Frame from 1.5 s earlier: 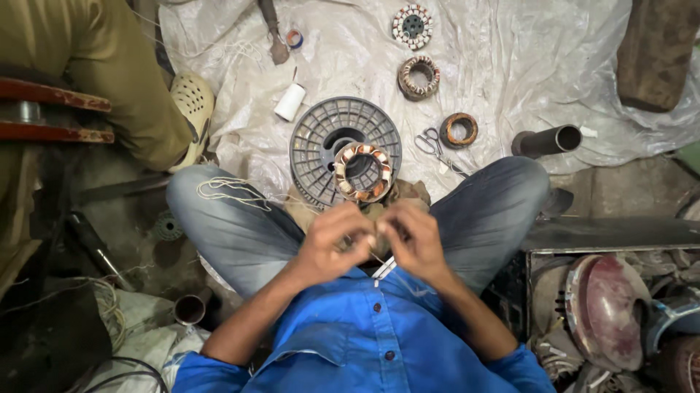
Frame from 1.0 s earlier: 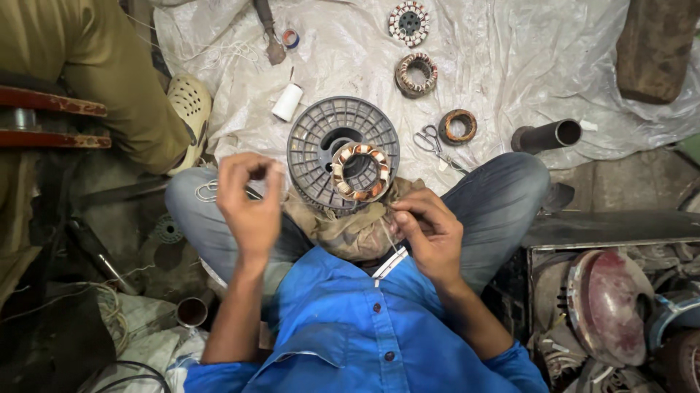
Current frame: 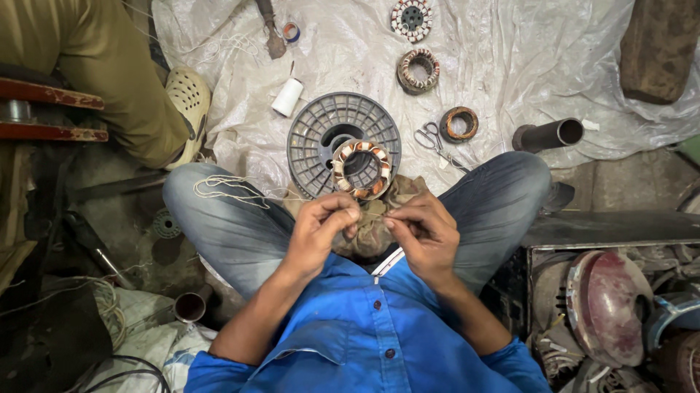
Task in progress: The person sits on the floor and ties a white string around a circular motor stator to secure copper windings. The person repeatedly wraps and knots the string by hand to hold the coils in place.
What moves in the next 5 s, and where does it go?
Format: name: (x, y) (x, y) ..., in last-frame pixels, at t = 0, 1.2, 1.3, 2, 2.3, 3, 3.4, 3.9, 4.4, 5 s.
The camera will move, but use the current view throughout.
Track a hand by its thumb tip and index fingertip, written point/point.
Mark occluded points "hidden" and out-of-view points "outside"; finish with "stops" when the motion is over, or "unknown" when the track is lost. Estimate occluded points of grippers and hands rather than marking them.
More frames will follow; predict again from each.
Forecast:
left hand: (353, 213)/(356, 220) (368, 228)/(367, 218) (366, 227)/(365, 217) (364, 225)/(365, 207) (362, 229)/(373, 216) (366, 223)/(370, 221) (367, 228)/(364, 217) (357, 218)/(360, 235) (356, 227)/(364, 213) (346, 212)/(345, 207)
right hand: (387, 220)/(393, 214) (383, 226)/(383, 223) (380, 226)/(381, 225) (387, 217)/(392, 213) (385, 221)/(384, 219) (381, 223)/(387, 217) (382, 227)/(383, 223) (375, 225)/(381, 220) (378, 224)/(380, 218) (383, 218)/(389, 213)

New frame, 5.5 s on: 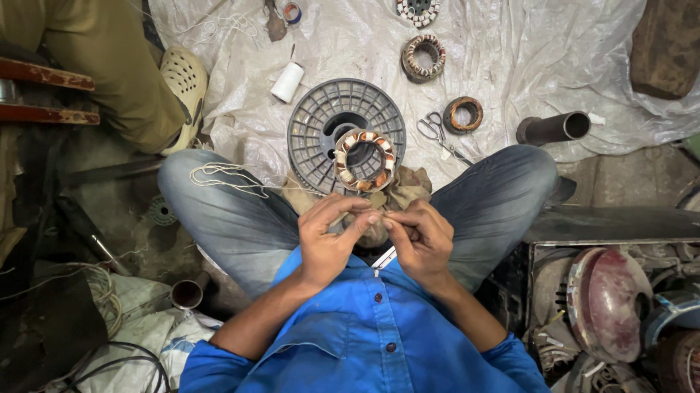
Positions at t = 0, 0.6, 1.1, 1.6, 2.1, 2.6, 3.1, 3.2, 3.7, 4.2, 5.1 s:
length of white string: (246, 182) (246, 183) (245, 182) (244, 184) (243, 183) (239, 183) (238, 183) (241, 183) (261, 188) (362, 189) (361, 189)
left hand: (374, 214)/(365, 202) (372, 217)/(366, 207) (367, 214)/(358, 207) (350, 197)/(348, 198) (353, 196)/(349, 163) (353, 199)/(348, 175) (358, 206)/(363, 194) (361, 210)/(363, 202) (388, 281)/(391, 274) (342, 217)/(363, 217) (347, 213)/(363, 218)
right hand: (384, 219)/(392, 213) (384, 221)/(389, 216) (380, 218)/(384, 210) (387, 209)/(392, 202) (394, 184)/(396, 182) (382, 184)/(385, 183) (369, 184)/(367, 175) (372, 184)/(371, 170) (385, 213)/(378, 201) (579, 160)/(569, 157) (425, 192)/(429, 190)

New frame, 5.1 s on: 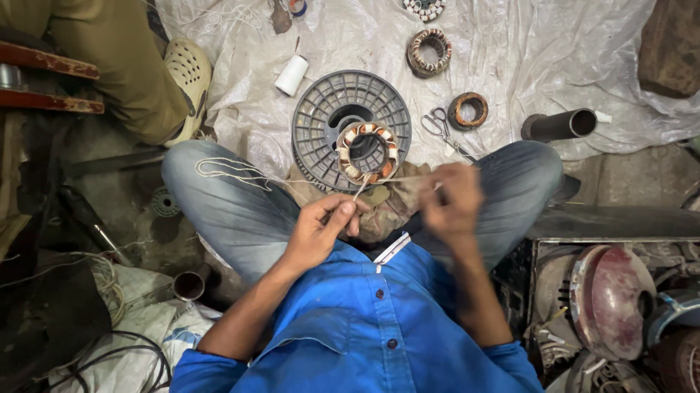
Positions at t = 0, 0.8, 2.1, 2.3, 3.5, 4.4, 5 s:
length of white string: (364, 182) (423, 182) (512, 166) (508, 168) (510, 166) (508, 165) (502, 166)
left hand: (350, 206)/(366, 211) (353, 209)/(359, 205) (349, 210)/(357, 209) (345, 211)/(353, 212) (345, 210)/(357, 207) (352, 198)/(356, 168) (354, 187)/(346, 170)
right hand: (428, 186)/(433, 184) (437, 186)/(435, 191) (387, 198)/(393, 188) (452, 176)/(450, 184) (426, 190)/(428, 185) (372, 198)/(376, 192) (371, 163)/(373, 158)

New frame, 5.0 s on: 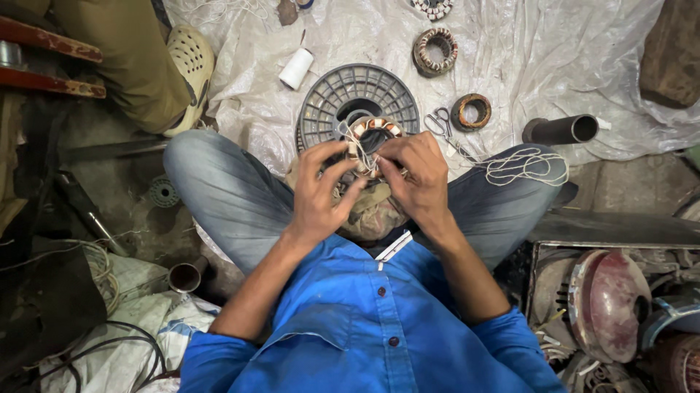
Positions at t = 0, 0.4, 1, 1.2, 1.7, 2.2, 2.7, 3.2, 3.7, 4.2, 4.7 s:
left hand: (362, 182)/(355, 165) (368, 192)/(375, 174) (373, 183)/(372, 168) stops
right hand: (381, 159)/(384, 154) (383, 145)/(387, 143) (385, 112)/(392, 105) (398, 151)/(408, 143) (378, 201)/(385, 191) (411, 261)/(409, 248) (379, 191)/(389, 187) (370, 251)/(379, 245) (375, 196)/(386, 184) (405, 321)/(401, 315) (368, 193)/(371, 189)

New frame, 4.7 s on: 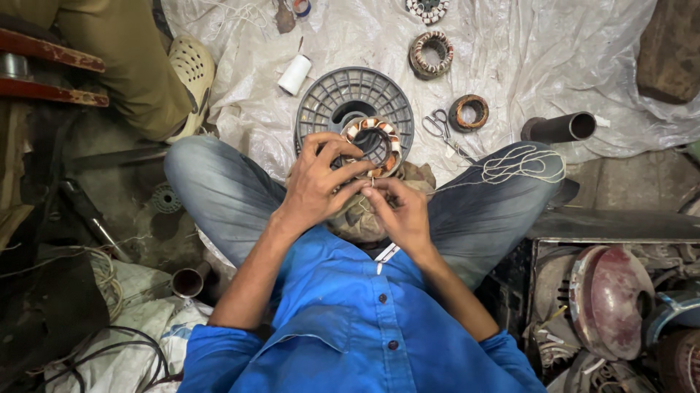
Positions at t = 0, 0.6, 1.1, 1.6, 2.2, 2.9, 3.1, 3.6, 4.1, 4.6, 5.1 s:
length of white string: (512, 166) (511, 164) (513, 166) (509, 164) (517, 169) (508, 183) (368, 179) (244, 191) (212, 159) (225, 171) (212, 173)
left hand: (364, 183)/(368, 163) (365, 183)/(368, 169) (359, 180)/(360, 163) (336, 229)/(346, 219) (360, 258)/(360, 229) (346, 240)/(347, 221) (189, 167)/(212, 169) (351, 220)/(348, 198) (296, 187)/(281, 157) (140, 167)/(123, 157) (345, 217)/(342, 211)
right hand: (366, 192)/(369, 189) (367, 211)/(361, 203) (363, 216)/(361, 210) (363, 250)/(358, 249) (365, 248)/(365, 238) (352, 234)/(356, 225) (404, 186)/(407, 176) (362, 216)/(366, 206) (378, 206)/(378, 194) (435, 165)/(437, 159) (378, 214)/(381, 209)

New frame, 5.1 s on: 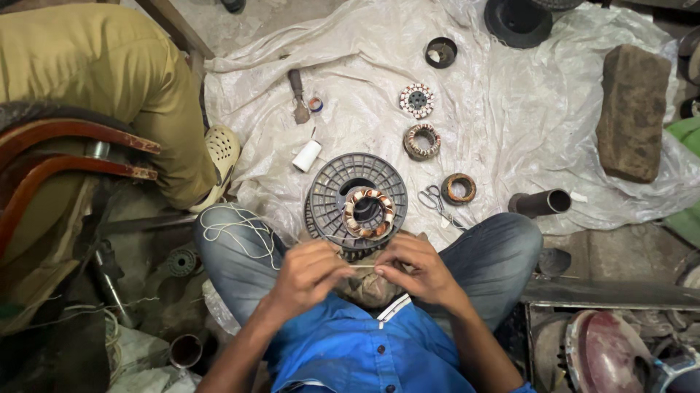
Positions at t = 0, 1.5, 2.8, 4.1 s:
left hand: (349, 272)/(347, 268) (366, 241)/(364, 233) (367, 247)/(362, 241) (359, 241)/(356, 221)
right hand: (378, 271)/(380, 267) (390, 250)/(391, 242) (402, 239)/(403, 235) (376, 233)/(378, 227)

